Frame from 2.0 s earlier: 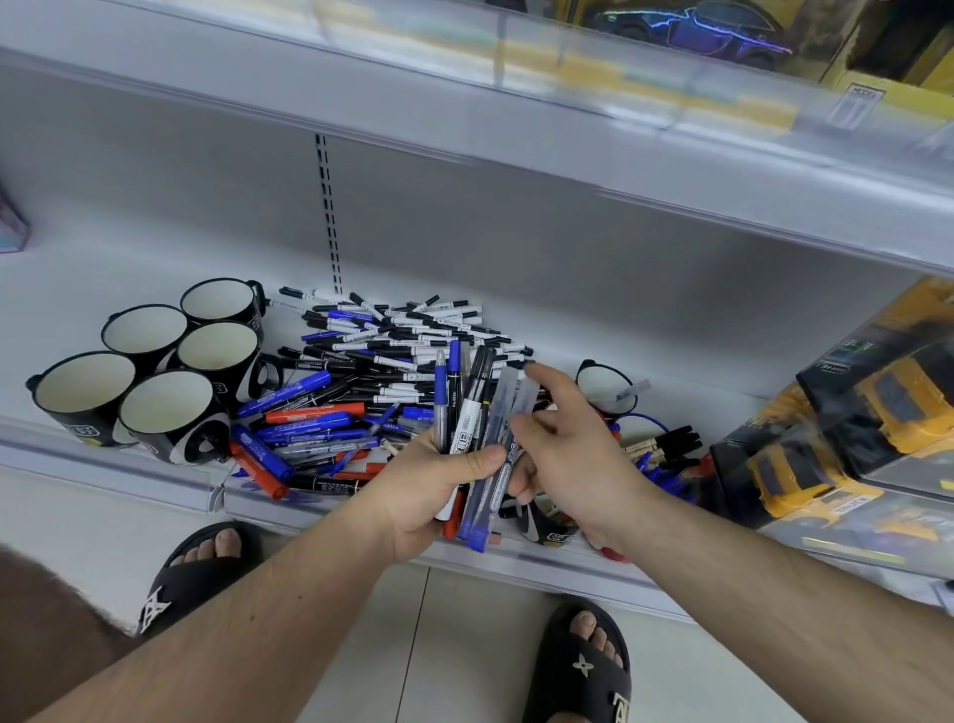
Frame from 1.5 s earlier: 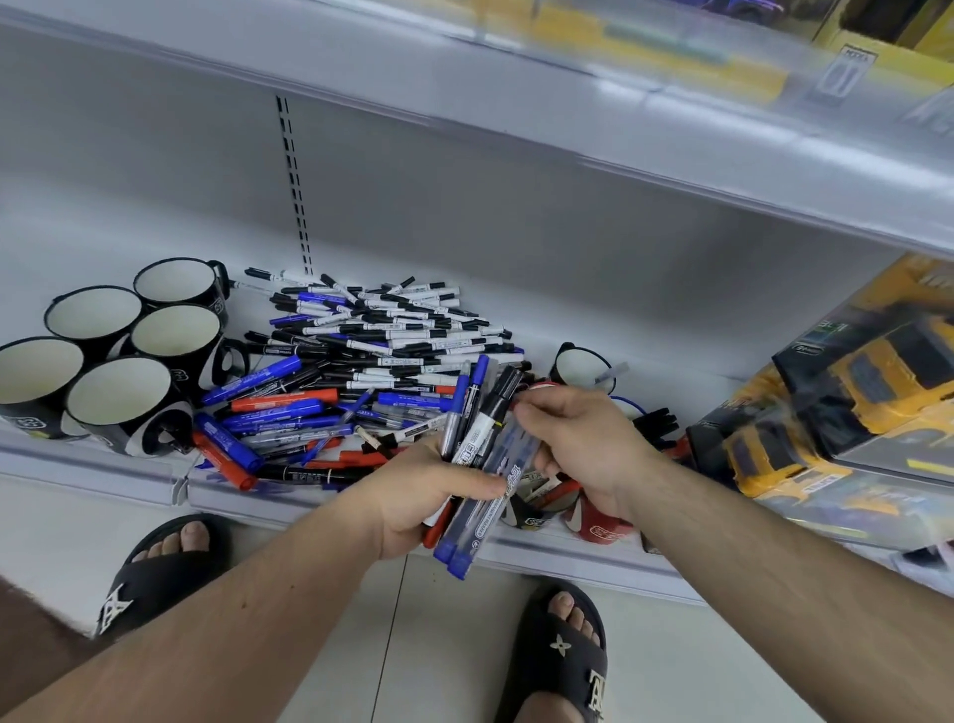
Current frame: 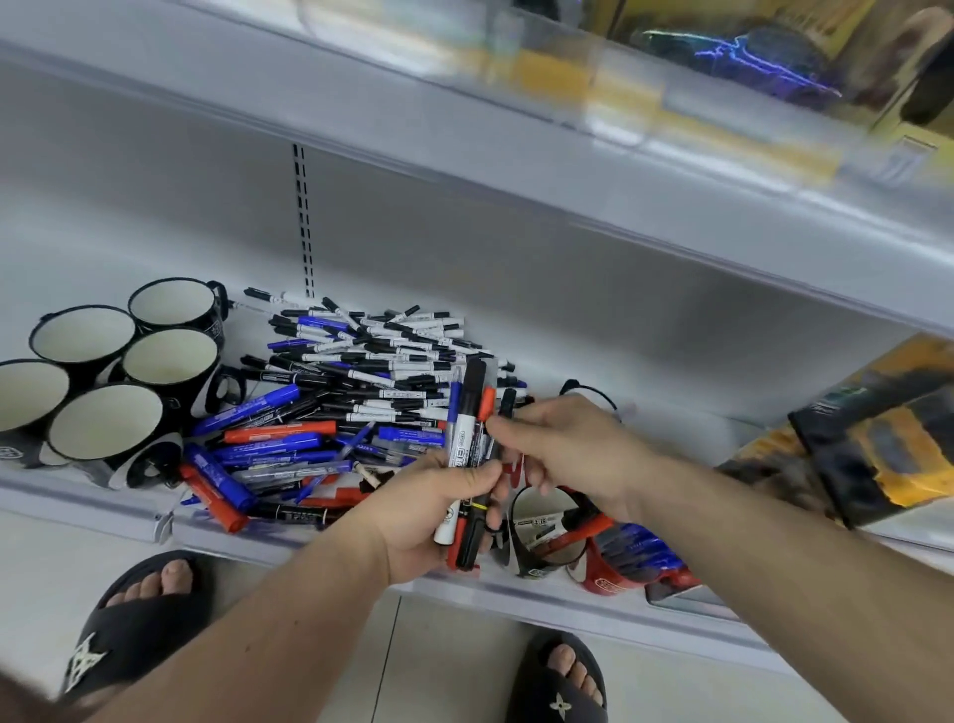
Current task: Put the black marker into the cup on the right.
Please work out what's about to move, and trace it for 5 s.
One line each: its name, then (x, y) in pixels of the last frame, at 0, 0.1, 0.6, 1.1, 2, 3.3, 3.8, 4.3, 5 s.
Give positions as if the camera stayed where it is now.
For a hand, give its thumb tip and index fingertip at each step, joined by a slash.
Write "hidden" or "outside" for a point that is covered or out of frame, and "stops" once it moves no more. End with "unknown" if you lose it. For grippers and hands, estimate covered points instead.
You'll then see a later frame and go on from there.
thin black marker with yellow bands: (486, 480) (495, 474) (554, 470) (561, 524) (523, 540) (626, 401) (574, 451) (565, 456) (566, 457)
thin red and black marker: (470, 480) (474, 482) (489, 518) (497, 566) (483, 531) (626, 419) (585, 463) hidden hidden
clear gray pen tube: hidden hidden hidden hidden hidden hidden (436, 430) (458, 451) (519, 487)
white marker with black cap: (461, 447) (464, 450) (487, 471) (502, 495) (461, 482) (386, 436) (421, 457) (434, 473) (464, 496)
blue ballpoint pen: (452, 425) (455, 427) (479, 446) (495, 471) (445, 462) (367, 426) (403, 444) (422, 459) (455, 475)
left hand: (512, 473)/(516, 478) (516, 470)/(517, 490) (537, 488)/(524, 507) (543, 514)/(551, 515) (508, 490)/(511, 482) (438, 439)/(428, 440) (464, 457)/(471, 447) (477, 479)/(488, 465) (512, 507)/(523, 504)
right hand: (487, 419)/(495, 453) (491, 423)/(493, 450) (498, 449)/(497, 470) (511, 494)/(498, 505) (512, 571)/(495, 548) (652, 404)/(639, 397) (591, 433)/(586, 431) (582, 445)/(576, 429) (527, 449)/(537, 409)

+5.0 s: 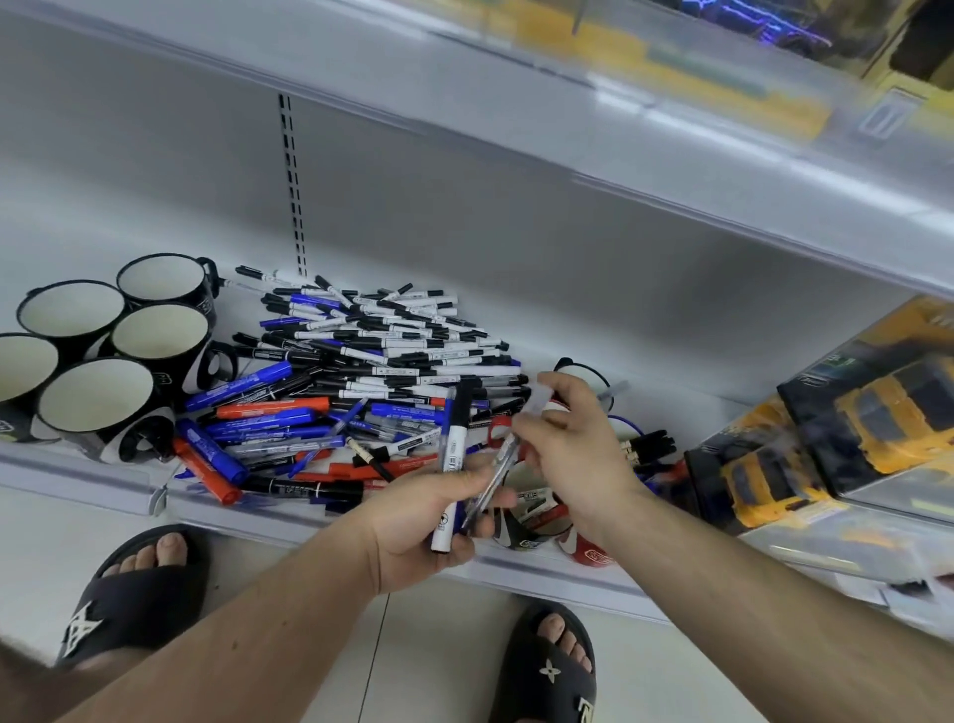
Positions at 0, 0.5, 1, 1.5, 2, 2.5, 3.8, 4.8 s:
clear gray pen tube: (507, 455) (659, 347) (598, 386) (599, 389) stops
white marker with black cap: (453, 465) (452, 429) (472, 437) (476, 448) (594, 392) (559, 464) (545, 492) (545, 492)
blue-capped gray pen: hidden (429, 424) (439, 415) (440, 419) (450, 428) (451, 452) (533, 465) (559, 434)
blue ballpoint pen: (444, 444) (439, 424) (457, 407) (459, 408) (467, 431) (466, 465) (449, 446) (461, 463)
left hand: (500, 475)/(512, 473) (479, 421)/(475, 450) (471, 417)/(484, 436) (472, 426)/(485, 446) (479, 438)/(496, 452) (478, 449)/(491, 462) (476, 431)/(493, 462) (469, 453)/(489, 456)
right hand: (516, 419)/(526, 381) (702, 335)/(704, 321) (635, 371)/(617, 363) (522, 339)/(518, 351) (660, 367)/(647, 355) (589, 445)/(587, 429) (528, 474)/(560, 499) (582, 425)/(557, 418)

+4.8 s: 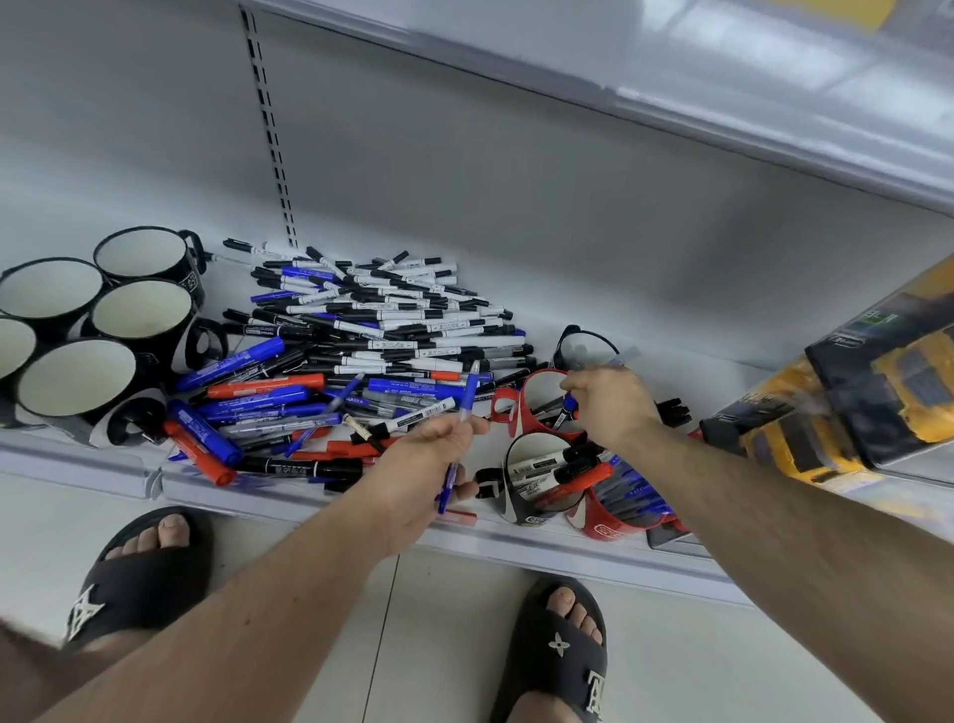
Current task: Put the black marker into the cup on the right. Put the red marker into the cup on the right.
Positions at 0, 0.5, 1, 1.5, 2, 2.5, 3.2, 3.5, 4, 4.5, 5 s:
blue ballpoint pen: (459, 440) (485, 420) (575, 418) (649, 469) hidden hidden hidden hidden hidden hidden hidden
white marker with black cap: hidden hidden hidden hidden hidden hidden hidden hidden hidden (393, 385) (439, 344)
thick red marker: hidden hidden hidden hidden hidden hidden hidden hidden hidden (371, 393) (416, 361)
white marker with black cap: hidden hidden hidden hidden hidden (384, 486) (384, 486) (378, 477) (391, 456) (407, 432) (426, 403)
thick red marker: hidden hidden hidden hidden hidden hidden (366, 453) (372, 450) (372, 441) (396, 415) (482, 417)
thick red marker: hidden hidden hidden hidden hidden hidden hidden hidden (369, 456) (351, 406) (373, 361)
left hand: (468, 429)/(490, 431) (486, 415)/(497, 411) (510, 444)/(522, 444) (526, 464)/(533, 455) (442, 463)/(449, 455) (314, 421)/(313, 415) (292, 427)/(290, 415) (301, 428)/(301, 420) (304, 427)/(302, 423) (316, 433)/(319, 428) (339, 397)/(301, 359)
right hand: (590, 396)/(563, 389) (549, 403)/(540, 411) (620, 395)/(609, 406) (677, 441)/(682, 465) (628, 412)/(628, 404) (433, 458)/(404, 419) (408, 511)/(372, 402) (400, 500)/(380, 414) (407, 455)/(371, 413) (425, 426)/(409, 405) (448, 429)/(446, 400)

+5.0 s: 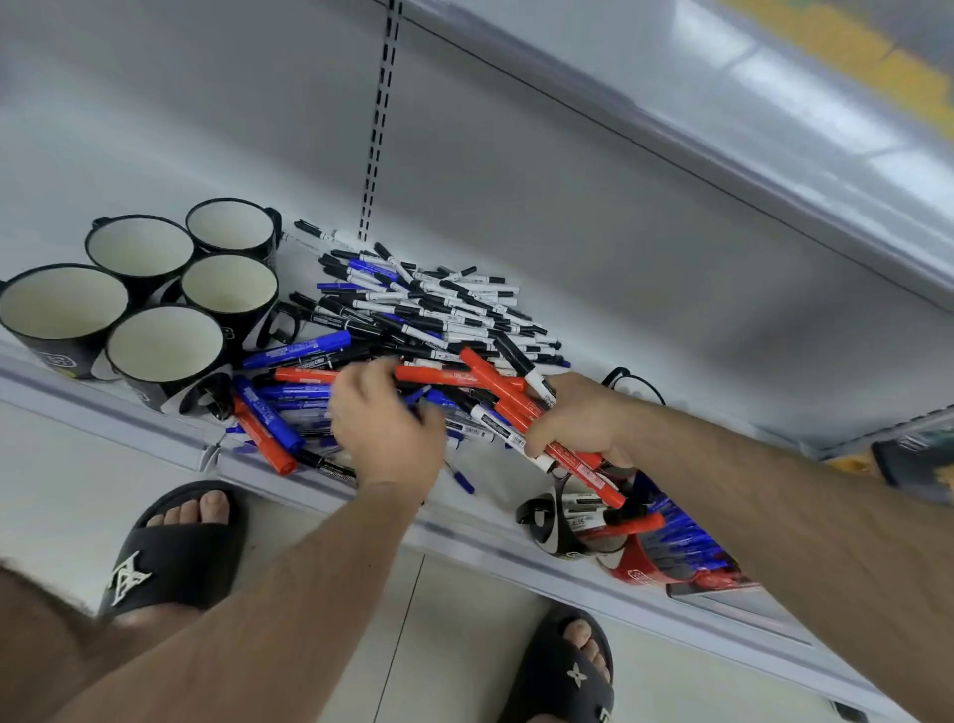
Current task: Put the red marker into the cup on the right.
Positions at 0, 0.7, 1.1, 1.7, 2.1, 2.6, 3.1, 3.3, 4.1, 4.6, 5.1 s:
white marker with black cap: (529, 376) (564, 405) (540, 411) (488, 384) (529, 400) (543, 438) (557, 473) (565, 495) (619, 462) (542, 436) (657, 475)
thick red marker: (504, 388) (518, 395) (515, 408) hidden hidden hidden hidden hidden (614, 445) (540, 392) (565, 426)
white marker with black cap: (504, 429) (492, 415) (514, 419) hidden hidden hidden (540, 477) (543, 497) (520, 466) (518, 419) (534, 429)
thick red marker: (563, 455) (549, 478) (559, 510) (463, 391) (511, 403) (522, 486) (526, 477) (528, 499) (505, 467) (512, 430) (517, 432)
thick red marker: (462, 380) (504, 460) (537, 476) (493, 429) (497, 424) (512, 494) (511, 476) (516, 501) (491, 469) (494, 436) (498, 426)
left hand: (422, 409)/(391, 365) (519, 381)/(560, 413) (573, 390)/(579, 413) (482, 339)/(487, 355) (556, 385)/(564, 397) (541, 501)/(544, 467) (564, 517)/(565, 481) (575, 527)/(608, 486) (557, 485)/(556, 477) (553, 429)/(566, 402) (565, 448)/(572, 429)
right hand: (529, 460)/(524, 430) (511, 464)/(498, 442) (516, 454)/(506, 428) (626, 368)/(592, 384) (577, 379)/(558, 389) (546, 375)/(524, 406) (661, 337)/(630, 339) (643, 434)/(616, 375) (662, 404)/(656, 372) (579, 460)/(561, 454) (675, 392)/(680, 359)

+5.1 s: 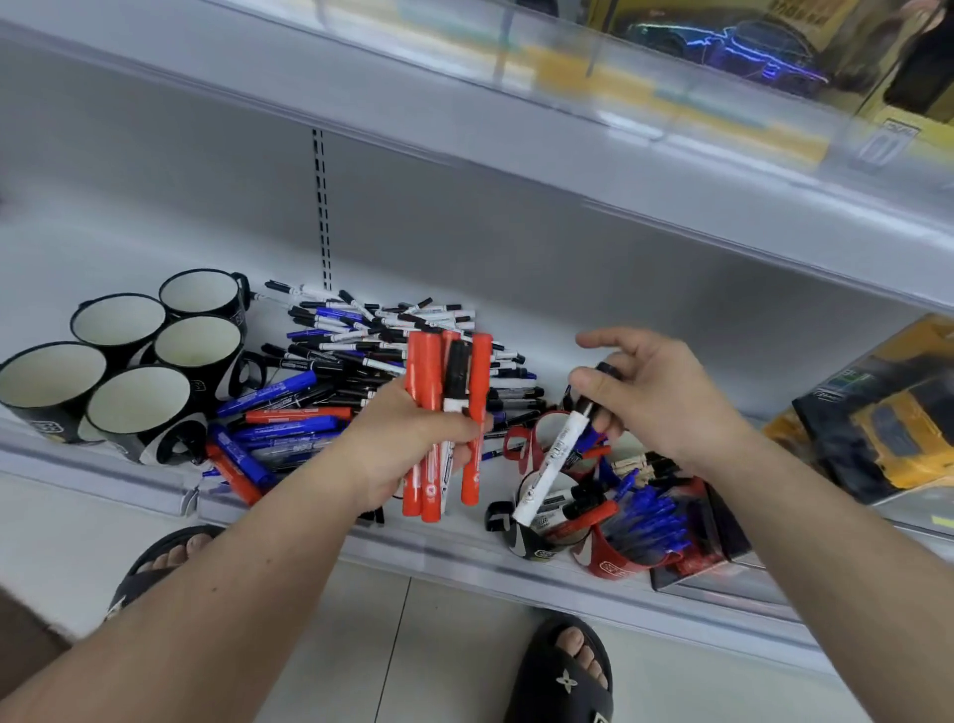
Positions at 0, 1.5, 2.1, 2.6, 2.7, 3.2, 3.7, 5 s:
white marker with black cap: (562, 450) (557, 508) hidden hidden hidden hidden hidden hidden
thick red marker: (475, 417) (554, 488) hidden hidden hidden hidden (557, 484) hidden
white marker with black cap: (450, 425) (472, 475) (485, 485) (540, 481) (518, 499) (515, 486) (535, 459) (553, 519)
thick red marker: hidden (476, 468) (501, 463) (465, 467) (475, 476) (510, 461) (540, 441) (546, 501)
white marker with black cap: hidden hidden hidden hidden (467, 457) (475, 463) (457, 462) (492, 494)
thick red marker: (431, 428) (454, 486) (466, 496) (444, 493) (452, 498) (458, 496) (452, 488) (470, 518)
thick red marker: (413, 425) (440, 488) (450, 491) (428, 488) (436, 491) (442, 493) (433, 489) (454, 522)
left hand: (477, 437)/(482, 419) (501, 484)/(496, 476) (526, 498)/(519, 481) (491, 478)/(498, 466) (500, 486)/(510, 476) (510, 474)/(531, 479) (492, 469)/(493, 459) (535, 510)/(545, 500)
right hand: (568, 372)/(572, 343) (548, 477)/(555, 465) (473, 424)/(496, 376) (540, 401)/(530, 368) (518, 416)/(510, 381) (534, 403)/(521, 394) (587, 413)/(570, 403) (496, 435)/(479, 415)

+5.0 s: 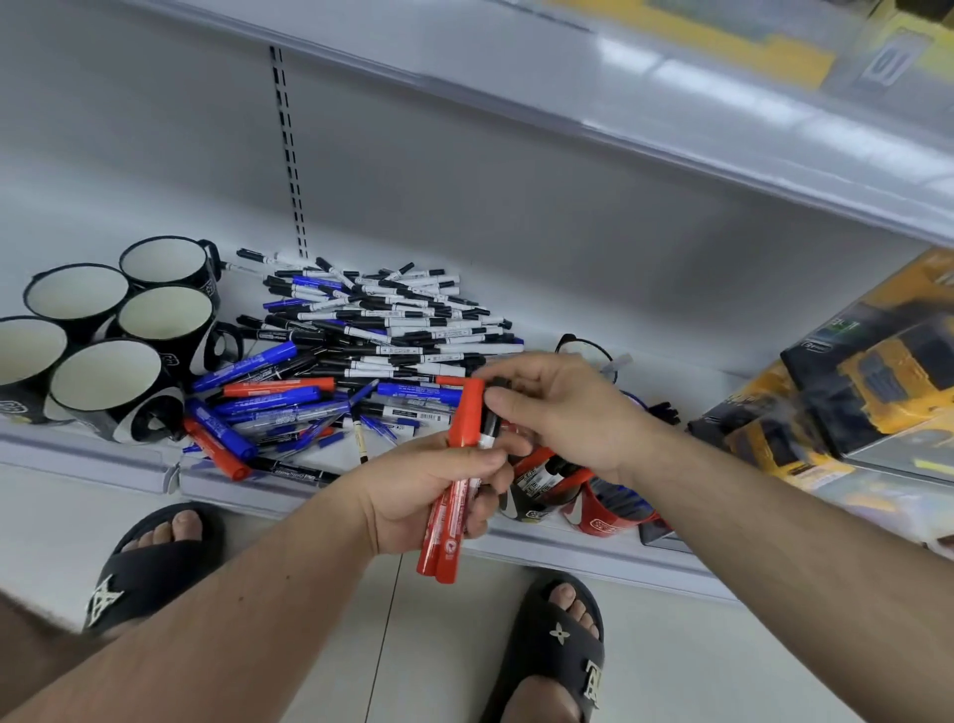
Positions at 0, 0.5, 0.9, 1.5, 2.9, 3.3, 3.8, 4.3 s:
white marker with black cap: (481, 455) (541, 474) (504, 486) (567, 449) hidden hidden hidden (549, 471)
thick red marker: (459, 480) (467, 446) (482, 478) (560, 432) hidden hidden (530, 454) (538, 448)
thick red marker: (443, 484) (446, 452) (454, 468) (411, 440) (455, 458) (451, 463) (450, 454) (527, 420)
left hand: (525, 469)/(535, 458) (488, 404)/(502, 419) (518, 448)/(533, 451) (444, 401)/(450, 414) (478, 457)/(487, 429) (475, 460)/(481, 426) (474, 450)/(474, 409) (504, 443)/(508, 410)
right hand: (483, 396)/(465, 376) (547, 388)/(515, 388) (511, 403)/(487, 383) (610, 388)/(605, 388) (544, 472)/(546, 431) (518, 503)/(505, 441) (530, 459)/(527, 400) (554, 389)/(540, 389)

